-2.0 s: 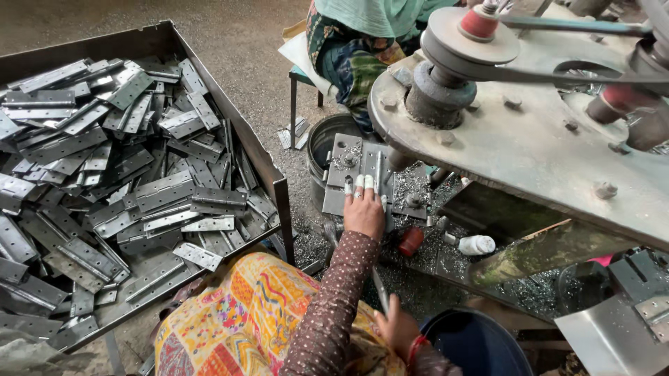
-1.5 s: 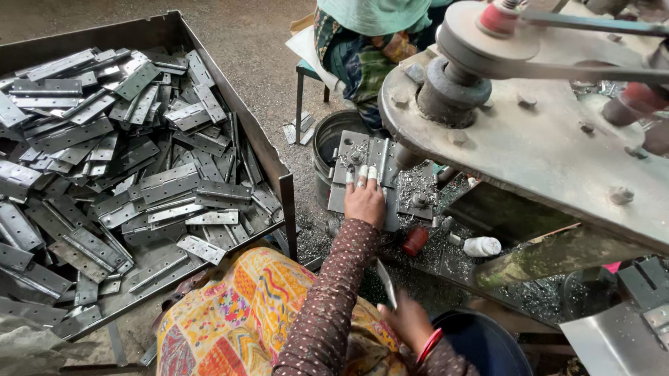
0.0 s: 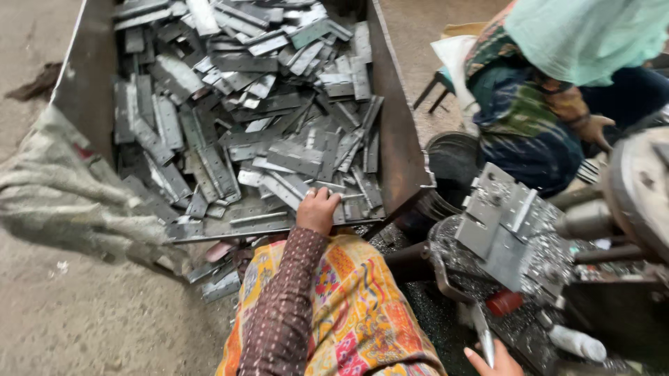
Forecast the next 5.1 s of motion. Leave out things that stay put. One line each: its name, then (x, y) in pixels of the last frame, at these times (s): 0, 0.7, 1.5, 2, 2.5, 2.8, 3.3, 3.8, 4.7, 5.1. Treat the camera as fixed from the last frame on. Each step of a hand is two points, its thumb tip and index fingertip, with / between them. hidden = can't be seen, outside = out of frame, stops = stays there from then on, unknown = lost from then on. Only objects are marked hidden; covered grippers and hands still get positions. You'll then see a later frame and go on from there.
metal drill feed lever: (482, 329) (472, 317) (453, 315) (444, 320) (452, 320) (457, 314) (452, 319) (448, 316) (464, 316) (463, 317)
steel hinge: (522, 212) (522, 212) (527, 189) (526, 194) (524, 175) hidden hidden hidden hidden hidden
steel hinge: (332, 194) (515, 239) (519, 236) (515, 240) (513, 216) (510, 222) (519, 217) (520, 202) (479, 235) (494, 241)
left hand: (330, 202)/(338, 196) (495, 261)/(501, 233) (496, 262)/(497, 241) (492, 262)/(489, 249) (492, 246)/(489, 236) (490, 250)/(487, 239) (496, 250)/(494, 238) (499, 230)/(494, 224) (506, 259)/(506, 250) (505, 272)/(487, 245)
right hand: (463, 344)/(480, 336) (459, 332)/(477, 333) (439, 337)/(458, 329) (435, 340)/(452, 331) (443, 334)/(460, 326) (445, 334)/(469, 323) (441, 340)/(465, 330) (436, 335)/(460, 326) (450, 336)/(469, 335) (449, 337)/(468, 332)

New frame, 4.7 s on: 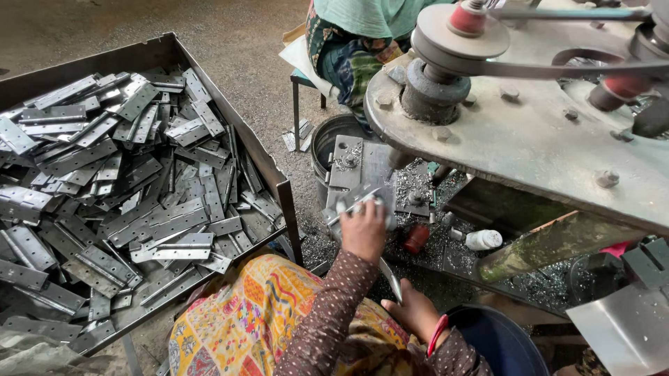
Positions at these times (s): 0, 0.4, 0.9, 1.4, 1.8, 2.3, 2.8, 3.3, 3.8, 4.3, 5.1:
metal drill feed lever: (390, 279) (391, 280) (384, 288) (383, 291) (388, 279) (392, 276) (397, 280) (400, 287) (415, 286) (416, 284) (392, 279)
steel hinge: (355, 206) (370, 205) (378, 193) (375, 184) (379, 170) (379, 161) stops
steel hinge: hidden hidden hidden hidden hidden hidden hidden hidden hidden (167, 224) (344, 197)
left hand: (382, 215)/(379, 208) (384, 227)/(364, 211) (373, 219)/(370, 205) (371, 210)/(368, 196) (377, 200)/(373, 192) (375, 197)/(373, 190) (380, 194)/(376, 187) (352, 205)/(349, 186) (197, 224)/(185, 210) (185, 222)/(180, 210) (333, 191)/(332, 176)
right hand: (384, 302)/(402, 292) (385, 303)/(402, 291) (378, 310)/(394, 292) (380, 311)/(394, 296) (387, 305)/(403, 290) (387, 304)/(407, 287) (394, 307)/(409, 294) (397, 311)/(411, 300) (400, 307)/(415, 289) (405, 305)/(418, 293) (387, 303)/(403, 294)

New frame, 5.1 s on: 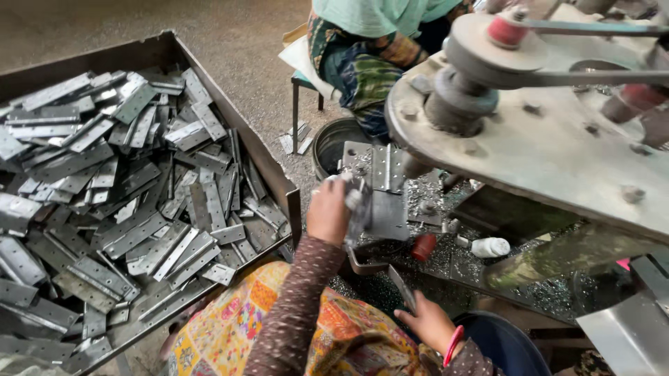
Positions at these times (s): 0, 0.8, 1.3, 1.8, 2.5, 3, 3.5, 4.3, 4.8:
metal drill feed lever: (401, 288) (389, 289) (391, 299) (389, 297) (388, 294) (399, 286) (395, 288) (390, 295) (388, 301)
steel hinge: (388, 167) (386, 150) hidden hidden hidden hidden hidden hidden hidden
steel hinge: (355, 207) (389, 193) (385, 192) (386, 178) (386, 170) (395, 234) (361, 202) (389, 202) (383, 194)
left hand: (344, 201)/(343, 185) (387, 227)/(379, 209) (381, 219)/(378, 209) (384, 211)/(381, 198) (378, 200)/(376, 193) (388, 255)/(388, 236) (381, 221)/(378, 206) (385, 234)/(380, 217) (383, 220)/(377, 210)
right hand: (397, 314)/(412, 304) (384, 315)/(401, 297) (388, 319)/(405, 299) (387, 317)/(404, 298) (386, 323)/(402, 305) (391, 309)/(405, 295) (392, 311)/(407, 294) (386, 315)/(400, 299) (387, 320)/(403, 302)

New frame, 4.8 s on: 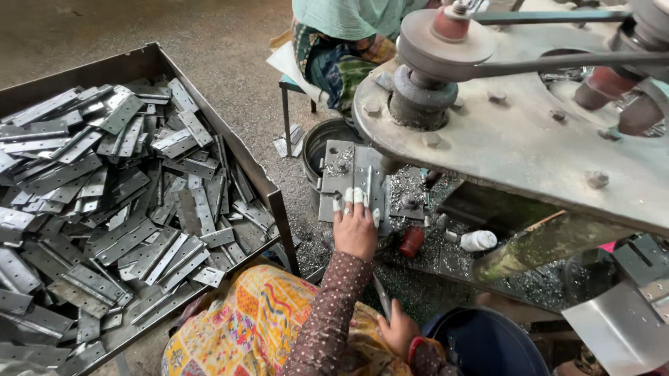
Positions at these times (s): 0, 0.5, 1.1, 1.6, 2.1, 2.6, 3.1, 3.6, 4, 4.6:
metal drill feed lever: (382, 297) (382, 292) (383, 291) (404, 283) (410, 286) (395, 289) (386, 283) (381, 284) (387, 282) (387, 286)
steel hinge: (368, 188) (371, 173) (371, 163) (367, 169) (367, 169) (367, 169) (367, 169) (363, 153) (367, 154) hidden
steel hinge: hidden hidden hidden hidden (168, 255) (239, 226) (349, 207) (365, 195) (369, 196) (368, 185)
left hand: (369, 215)/(364, 204) (370, 203)/(365, 192) (366, 196)/(364, 191) (243, 244)/(236, 225) (184, 256)/(181, 249) (242, 242)/(241, 227) (367, 228)/(338, 207) (363, 215)/(358, 201) (364, 222)/(362, 204) (368, 214)/(362, 205)
right hand: (381, 315)/(396, 297) (379, 312)/(395, 295) (379, 311)/(394, 296) (401, 310)/(414, 298) (399, 305)/(413, 295) (390, 312)/(404, 302) (381, 307)/(400, 295) (380, 308)/(394, 295) (384, 305)/(407, 286) (387, 313)/(405, 291)

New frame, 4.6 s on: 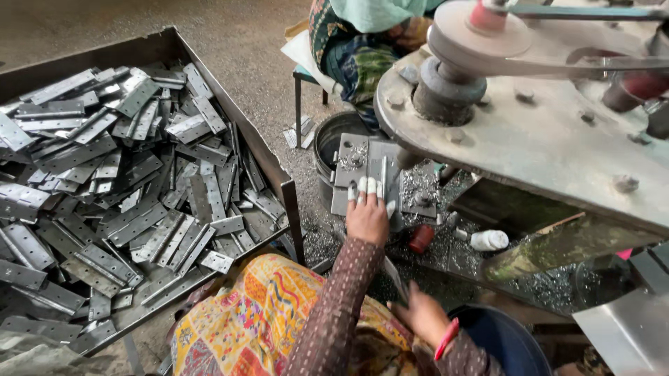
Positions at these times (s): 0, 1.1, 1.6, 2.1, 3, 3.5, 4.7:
steel hinge: (383, 178) (380, 164) (392, 218) (362, 193) (381, 193) (381, 191) (384, 169)
left hand: (382, 207)/(376, 198) (377, 190)/(373, 181) (378, 227)/(379, 219) (369, 211)/(353, 191) (380, 219)/(373, 209) (377, 217)/(373, 207) (381, 205)/(377, 196)
right hand: (394, 307)/(413, 286) (387, 309)/(403, 305) (388, 298)/(402, 289) (391, 300)/(406, 292) (388, 300)/(406, 286) (389, 303)/(405, 286) (393, 306)/(412, 287)

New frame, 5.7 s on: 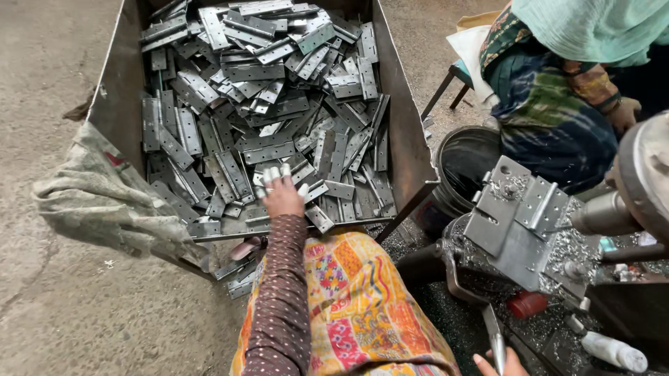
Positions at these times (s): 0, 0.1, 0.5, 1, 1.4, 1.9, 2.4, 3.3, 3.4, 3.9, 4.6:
metal drill feed lever: (493, 333) (494, 334) (495, 338) (499, 337) (499, 335) (492, 331) (476, 326) (466, 316) (459, 318) stops
steel hinge: (542, 207) (542, 207) (542, 207) (542, 207) (542, 207) (542, 207) (542, 207) (546, 186) (545, 185) (542, 174) hidden
steel hinge: hidden hidden hidden hidden (286, 186) (313, 182) (476, 227) (523, 229) (521, 228) (519, 214) (532, 207)
left hand: (303, 189)/(284, 167) (296, 194)/(279, 175) (293, 195)/(290, 180) (300, 203)/(289, 181) (284, 199)/(271, 180) (308, 193)/(306, 182) (458, 227)/(439, 201) (506, 258)/(506, 235) (504, 257)/(503, 237) (499, 240)/(498, 229) (506, 240)/(511, 219)
right hand: (466, 350)/(486, 343) (469, 343)/(489, 336) (464, 346)/(481, 345) (466, 338)/(482, 338) (473, 343)/(486, 343) (472, 343)/(483, 342) (460, 337)/(476, 338) (455, 338)/(471, 336) (449, 332)/(473, 325) (449, 339)/(469, 332) (442, 342)/(465, 336)

